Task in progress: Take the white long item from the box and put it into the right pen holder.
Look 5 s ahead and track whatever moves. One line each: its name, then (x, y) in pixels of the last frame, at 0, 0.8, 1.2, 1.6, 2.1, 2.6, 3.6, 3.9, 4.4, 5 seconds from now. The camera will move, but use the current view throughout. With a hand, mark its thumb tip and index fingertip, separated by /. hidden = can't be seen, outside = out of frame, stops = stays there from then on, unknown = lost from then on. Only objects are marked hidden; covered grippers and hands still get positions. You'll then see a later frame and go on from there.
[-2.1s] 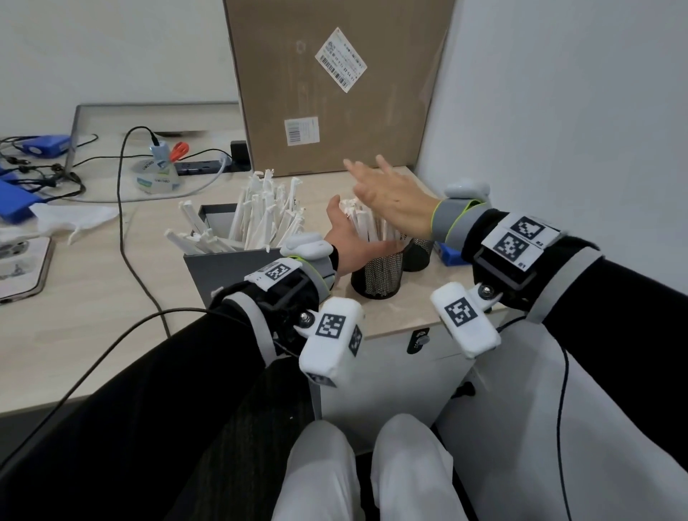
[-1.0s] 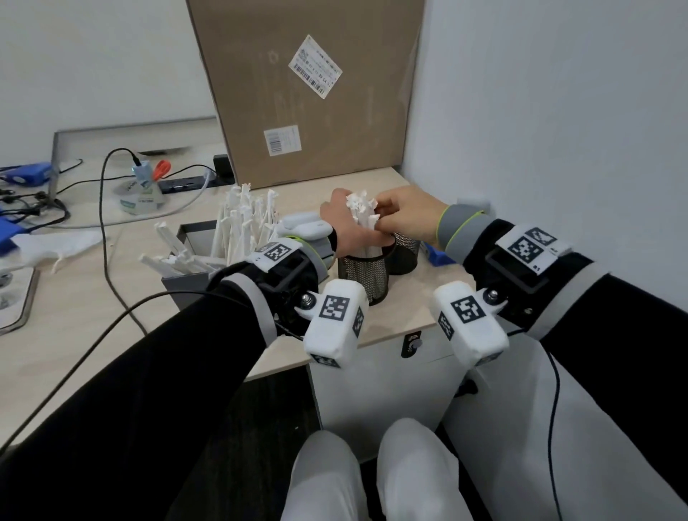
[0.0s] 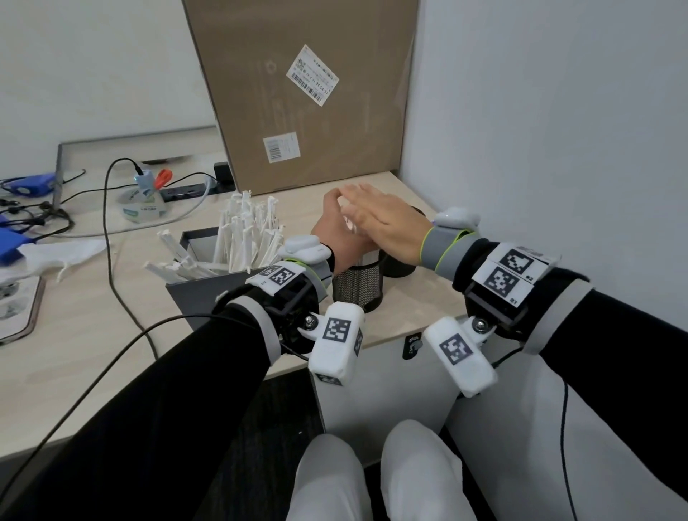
bunch of white wrapped straws: (356, 231) (333, 217) stops
bunch of white wrapped straws: hidden hidden hidden hidden (204, 253) (205, 247) (181, 233) (220, 210) (246, 195) (285, 155)
few white wrapped straws: hidden hidden hidden hidden hidden hidden hidden hidden (211, 242) (201, 226)
left hand: (379, 235)/(345, 196) (378, 251)/(311, 198) (267, 190)/(226, 139) (198, 244)/(156, 226) (231, 261)/(220, 252) (226, 236)/(207, 257) (188, 189)/(191, 214) (153, 163)/(177, 186) (224, 231)/(217, 243) (167, 215)/(163, 226)
right hand: (348, 213)/(343, 192) (389, 194)/(385, 205) (339, 192)/(329, 188) (239, 277)/(244, 261) (244, 271)/(249, 275) (242, 269)/(244, 268) (177, 253)/(179, 255) (203, 213)/(202, 216) (230, 189)/(226, 194) (281, 136)/(275, 138)

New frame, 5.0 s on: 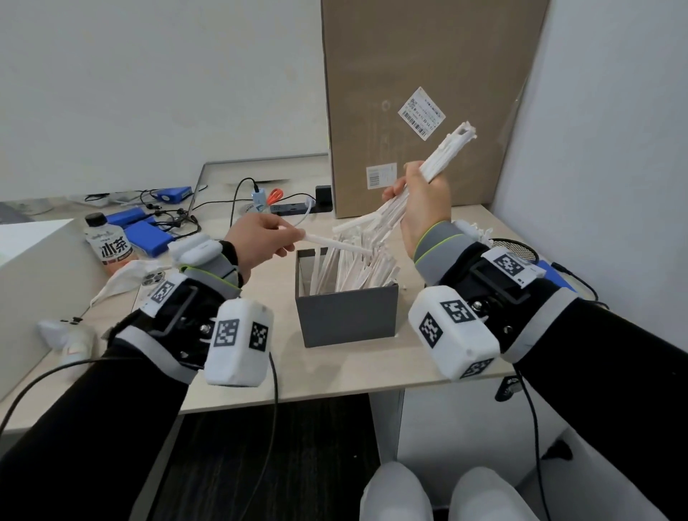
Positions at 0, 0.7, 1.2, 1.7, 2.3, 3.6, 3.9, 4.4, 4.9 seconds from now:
bunch of white wrapped straws: (414, 187) (416, 187) (462, 167) (421, 206) (406, 223) (517, 210) (494, 215) (470, 233) (472, 236)
few white wrapped straws: (330, 243) (350, 212) (363, 216) (345, 205) (367, 183) hidden hidden hidden hidden
left hand: (305, 230)/(300, 239) (368, 210)/(359, 179) (364, 222)/(359, 229) (353, 169)/(370, 186) (385, 157)/(384, 167) (479, 279)/(436, 215) (476, 283)/(435, 217) stops
right hand: (412, 170)/(409, 171) (404, 175)/(402, 178) (452, 149)/(446, 152) (382, 188)/(396, 201) (374, 213)/(379, 223) (504, 174)/(504, 209) (476, 195)/(474, 226) (452, 226)/(458, 240) (456, 230)/(467, 228)

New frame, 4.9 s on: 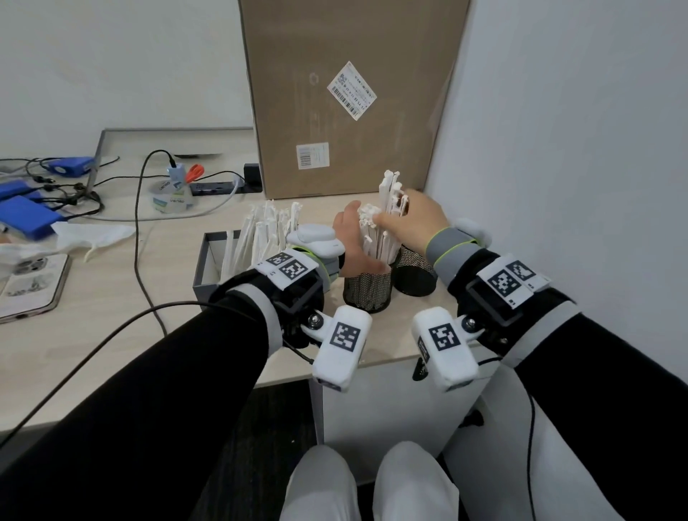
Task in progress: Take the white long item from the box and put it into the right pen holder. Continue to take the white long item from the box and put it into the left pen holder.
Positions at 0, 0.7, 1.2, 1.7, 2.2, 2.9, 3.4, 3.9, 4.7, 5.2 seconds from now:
bunch of white wrapped straws: (388, 220) (379, 243) (372, 235) (372, 235) hidden hidden hidden hidden hidden hidden
bunch of white wrapped straws: hidden hidden hidden hidden hidden hidden (246, 234) (229, 222) (245, 206) (281, 207)
left hand: (389, 265)/(352, 204) (389, 266)/(348, 206) (400, 246)/(353, 193) (382, 234)/(345, 185) (245, 230)/(235, 217) (275, 259)/(261, 251) (249, 240)/(245, 235) (236, 226)/(252, 220) (259, 198)/(229, 181) (225, 239)/(236, 228)
right hand: (373, 213)/(385, 211) (367, 211)/(367, 209) (370, 207)/(368, 204) (369, 203)/(366, 190) (305, 215)/(301, 221) (297, 257)/(299, 249) (294, 254)/(297, 248) (238, 245)/(264, 207) (232, 236)/(244, 220) (265, 212)/(264, 210)

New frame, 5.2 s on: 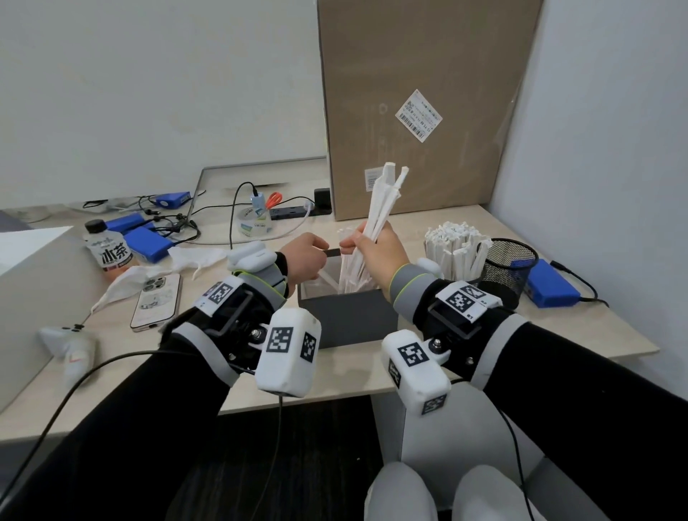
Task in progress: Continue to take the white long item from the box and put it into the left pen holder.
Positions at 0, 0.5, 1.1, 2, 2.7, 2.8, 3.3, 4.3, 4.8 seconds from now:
bunch of white wrapped straws: (372, 228) (411, 171) (433, 162) (444, 160) (582, 176) (572, 178) (518, 241) (511, 240) (511, 240)
left hand: (320, 259)/(326, 248) (351, 286)/(335, 270) (355, 289)/(341, 292) (433, 136)/(428, 137) (510, 190)/(506, 176) (493, 210)/(490, 195) (421, 212)/(427, 206) (330, 251)/(325, 251) (382, 261)/(344, 249)
right hand: (356, 233)/(358, 232) (391, 181)/(389, 174) (408, 173)/(408, 167) (395, 181)/(405, 167) (547, 157)/(543, 193) (537, 165)/(537, 198) (495, 213)/(500, 225) (453, 196)/(451, 188) (390, 262)/(400, 270)

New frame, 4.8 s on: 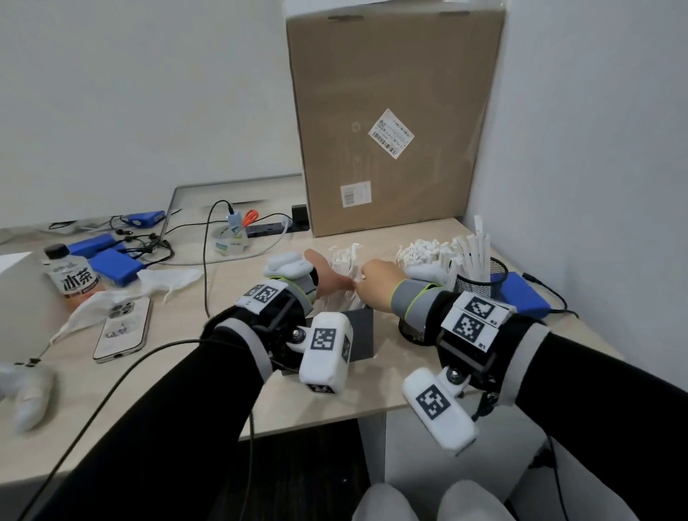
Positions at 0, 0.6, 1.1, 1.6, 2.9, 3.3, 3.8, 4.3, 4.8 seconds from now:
thick bunch of white wrapped straws: hidden (325, 275) (294, 265) (292, 232) (370, 190) (402, 185) (557, 162) (503, 218) (488, 246)
left hand: (355, 281)/(318, 268) (345, 280)/(336, 283) (311, 250)/(311, 254) (301, 208)/(301, 207) (335, 279)/(350, 272) (359, 270)/(384, 246) (466, 248)/(449, 218) (480, 274)/(448, 231) (482, 280)/(449, 240)
right hand: (362, 282)/(371, 291) (360, 285)/(371, 297) (341, 265)/(350, 245) (277, 270)/(296, 233) (342, 201)/(343, 207) (365, 190)/(364, 206) (520, 160)/(514, 181) (479, 215)/(471, 224) (469, 255)/(489, 243)

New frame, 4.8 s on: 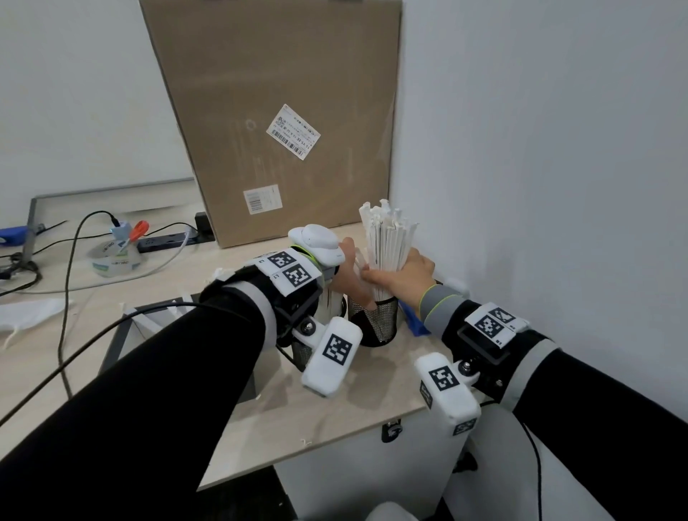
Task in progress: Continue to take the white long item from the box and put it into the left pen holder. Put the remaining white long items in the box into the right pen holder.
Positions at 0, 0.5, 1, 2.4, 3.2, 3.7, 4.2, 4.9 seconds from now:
black mesh pen holder: (317, 349) (317, 349) (317, 349) (306, 329) (282, 323) (264, 319) stops
black mesh pen holder: (375, 319) (375, 319) (375, 319) (370, 322) (356, 376) (359, 373) (323, 347) (333, 329)
thick bunch of white wrapped straws: (385, 258) (374, 266) (374, 274) (369, 279) (363, 312) (376, 319) (329, 294) (333, 295)
left hand: (376, 298)/(345, 252) (372, 284)/(357, 239) (399, 234)/(383, 246) (330, 299)/(274, 244) (344, 286)/(336, 267) (387, 283)/(378, 287) (224, 244)/(238, 243) (209, 345)/(194, 305)
right hand: (362, 271)/(389, 253) (359, 271)/(372, 262) (374, 284)/(385, 273) (357, 312)/(378, 266) (351, 354)/(372, 274) (351, 353)/(377, 290) (318, 328)/(351, 277) (229, 329)/(240, 333)

